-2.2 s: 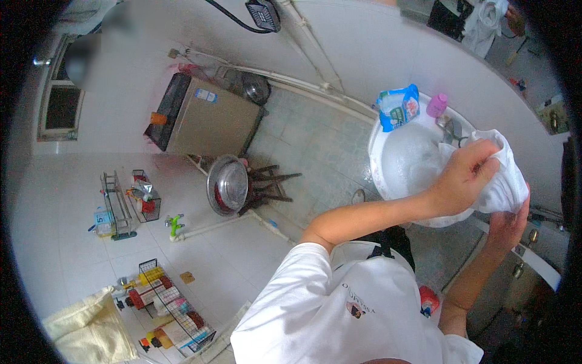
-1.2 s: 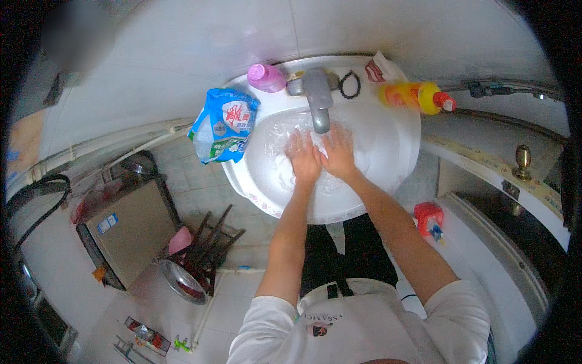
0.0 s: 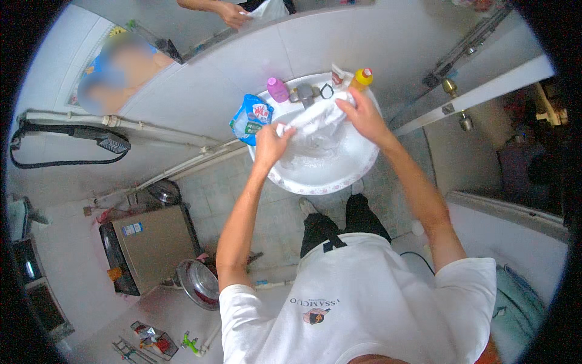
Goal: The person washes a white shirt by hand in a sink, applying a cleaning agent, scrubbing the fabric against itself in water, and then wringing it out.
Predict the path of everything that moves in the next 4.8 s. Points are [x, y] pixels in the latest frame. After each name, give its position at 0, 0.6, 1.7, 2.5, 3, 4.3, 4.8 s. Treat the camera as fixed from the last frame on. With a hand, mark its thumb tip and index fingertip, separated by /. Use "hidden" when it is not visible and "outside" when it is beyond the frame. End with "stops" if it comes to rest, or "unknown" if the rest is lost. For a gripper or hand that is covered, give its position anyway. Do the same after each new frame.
white shirt: [315, 126] [323, 108] [318, 153] [324, 114] [317, 97] [316, 151] [316, 142]
left hand: [295, 132]/[285, 126] [302, 112]/[298, 107] [316, 148]/[309, 138] [290, 106]/[286, 105] [276, 100]/[272, 85] [310, 147]/[304, 138] [280, 137]/[283, 133]
right hand: [339, 100]/[342, 101] [343, 104]/[343, 95] [321, 149]/[319, 138] [348, 92]/[347, 85] [341, 59]/[331, 45] [323, 144]/[322, 136] [352, 134]/[347, 126]

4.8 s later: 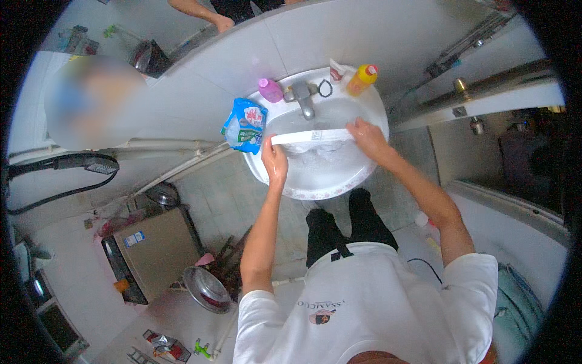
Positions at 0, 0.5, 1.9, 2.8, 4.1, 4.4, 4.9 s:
white shirt: [314, 146] [322, 114] [316, 159] [318, 145] [314, 152] [318, 163] [316, 158]
left hand: [274, 143]/[277, 138] [244, 100]/[248, 99] [316, 147]/[308, 137] [294, 160]/[289, 150] [310, 148]/[307, 133] [314, 148]/[306, 137] [310, 146]/[306, 137]
right hand: [352, 135]/[347, 126] [362, 77]/[352, 58] [316, 146]/[316, 135] [345, 139]/[346, 128] [320, 147]/[319, 136] stops

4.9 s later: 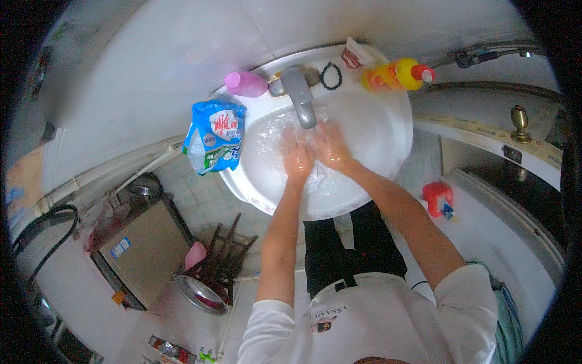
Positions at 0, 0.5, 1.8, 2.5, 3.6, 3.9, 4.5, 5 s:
white shirt: [315, 160] [313, 149] [331, 181] [328, 163] [328, 146] [326, 143] [312, 143] [316, 155]
left hand: [307, 144]/[302, 132] [294, 154]/[283, 144] [269, 201]/[261, 183] [265, 164]/[275, 168] [299, 142]/[309, 151] [304, 141]/[317, 146] [307, 152]/[320, 156] [283, 161]/[299, 172]
right hand: [314, 147]/[316, 132] [321, 116]/[308, 94] [403, 150]/[404, 141] [375, 136]/[368, 125] [312, 167]/[316, 167] [311, 146]/[316, 157] [312, 143]/[315, 155] [339, 129]/[337, 147]

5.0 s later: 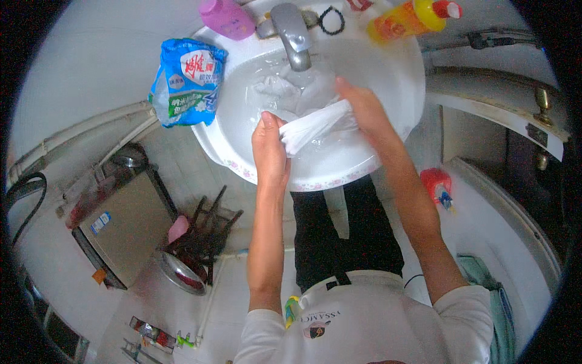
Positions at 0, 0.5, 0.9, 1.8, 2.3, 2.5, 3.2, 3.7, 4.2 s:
left hand: [265, 113]/[285, 128] [265, 115]/[285, 121] [307, 146]/[302, 125] [310, 130]/[309, 130] [296, 121]/[301, 126] [289, 100]/[290, 111] [292, 98]/[285, 92] [263, 117]/[265, 120] [257, 115]/[255, 96]
right hand: [338, 79]/[335, 102] [355, 81]/[353, 110] [348, 129]/[350, 127] [340, 128]/[339, 130] [341, 122]/[339, 121] [336, 95]/[345, 93] [342, 101]/[345, 92] [371, 90]/[369, 98] [369, 87]/[365, 68]

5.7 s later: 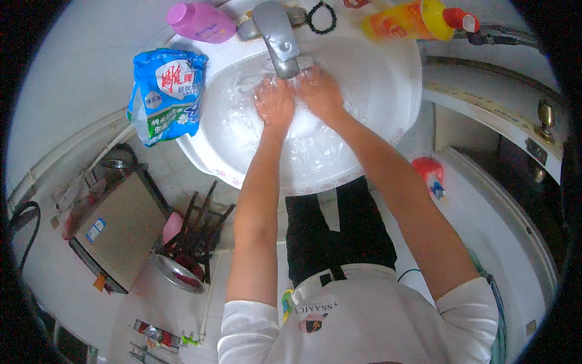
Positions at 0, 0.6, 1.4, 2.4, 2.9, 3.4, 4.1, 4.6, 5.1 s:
white shirt: [302, 116] [306, 98] [292, 109] [196, 36] [190, 148] outside [297, 106] [298, 119] [295, 113]
left hand: [288, 86]/[278, 85] [268, 91]/[280, 99] [282, 132]/[275, 132] unknown
right hand: [299, 83]/[304, 73] [275, 109]/[279, 110] [305, 112]/[320, 99] unknown

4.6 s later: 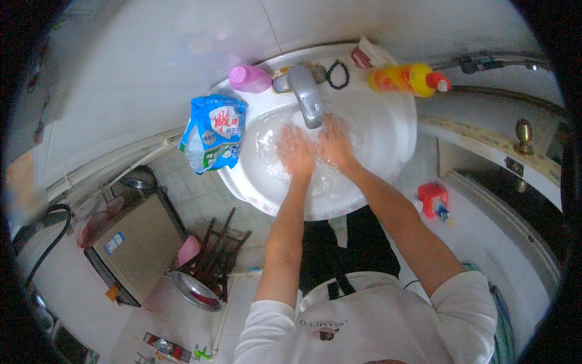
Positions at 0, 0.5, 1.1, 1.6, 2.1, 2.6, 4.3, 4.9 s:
white shirt: [316, 157] [314, 151] [320, 184] [337, 295] [343, 318] [370, 344] [456, 316] [350, 188]
left hand: [309, 141]/[295, 128] [304, 141]/[297, 129] [252, 174]/[252, 163] [31, 253]/[26, 207] unknown
right hand: [316, 142]/[322, 126] [321, 141]/[324, 125] [383, 157]/[389, 138] unknown

